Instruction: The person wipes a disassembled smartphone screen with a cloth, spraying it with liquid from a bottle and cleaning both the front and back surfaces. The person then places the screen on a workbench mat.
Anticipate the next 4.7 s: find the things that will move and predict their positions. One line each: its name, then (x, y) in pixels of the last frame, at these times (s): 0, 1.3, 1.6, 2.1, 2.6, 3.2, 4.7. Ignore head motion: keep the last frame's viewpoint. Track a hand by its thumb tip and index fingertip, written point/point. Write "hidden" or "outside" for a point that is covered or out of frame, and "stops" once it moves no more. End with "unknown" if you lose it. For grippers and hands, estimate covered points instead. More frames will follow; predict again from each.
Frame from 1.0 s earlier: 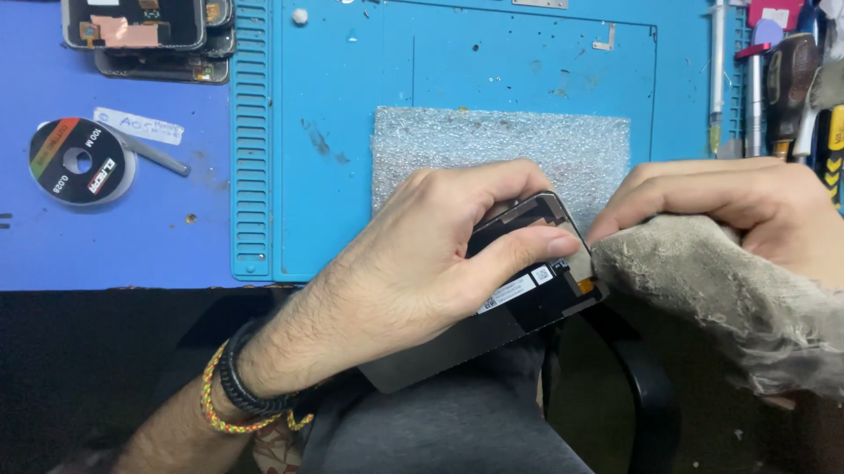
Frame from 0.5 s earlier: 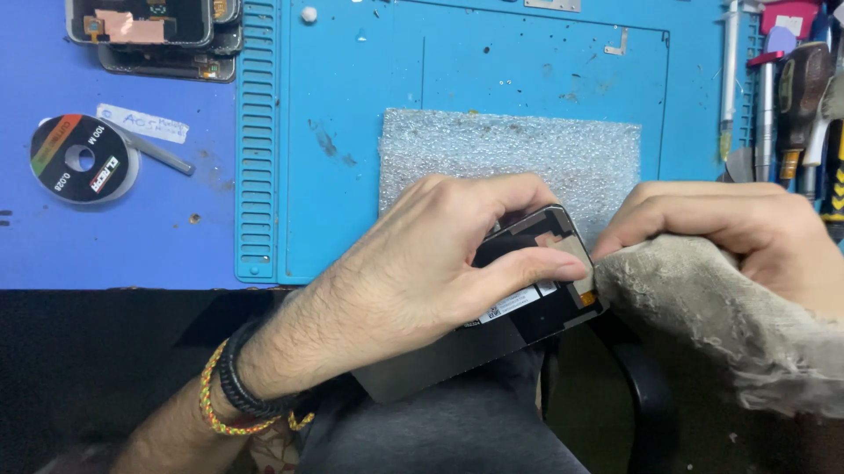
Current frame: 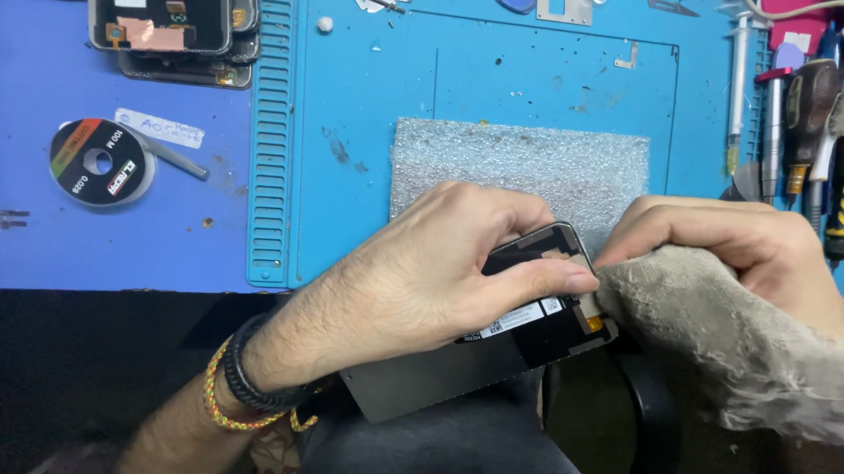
black smartphone screen with flex cable: (498, 329) (529, 296) (532, 299) (502, 333) (513, 339) (515, 339) (514, 331)
frayed grey cloth: (725, 332) (641, 292) (656, 293) (668, 309) (728, 382) (686, 315) (710, 347)
left hand: (599, 278)/(496, 279) (593, 278)/(546, 283) (600, 278)/(540, 286) (597, 285)/(506, 279) (608, 298)/(531, 302) (602, 294)/(508, 289) (602, 281)/(549, 298)
right hand: (621, 263)/(600, 293) (613, 265)/(581, 281) (643, 263)/(581, 276) (588, 238)/(575, 247) (660, 299)/(619, 327) (624, 245)/(578, 251) (629, 281)/(596, 280)

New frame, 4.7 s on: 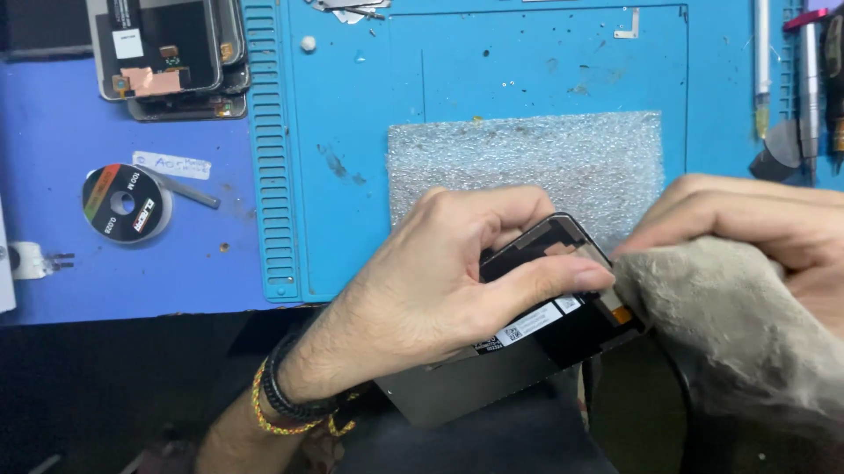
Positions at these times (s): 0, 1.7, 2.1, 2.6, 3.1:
black smartphone screen with flex cable: (517, 329) (497, 304) (476, 295) (403, 239) (434, 257)
frayed grey cloth: (738, 329) outside stops
left hand: (602, 273)/(552, 293) (518, 184)/(487, 198) (485, 170)/(456, 162) (407, 140)/(382, 137) (433, 157)/(411, 153)

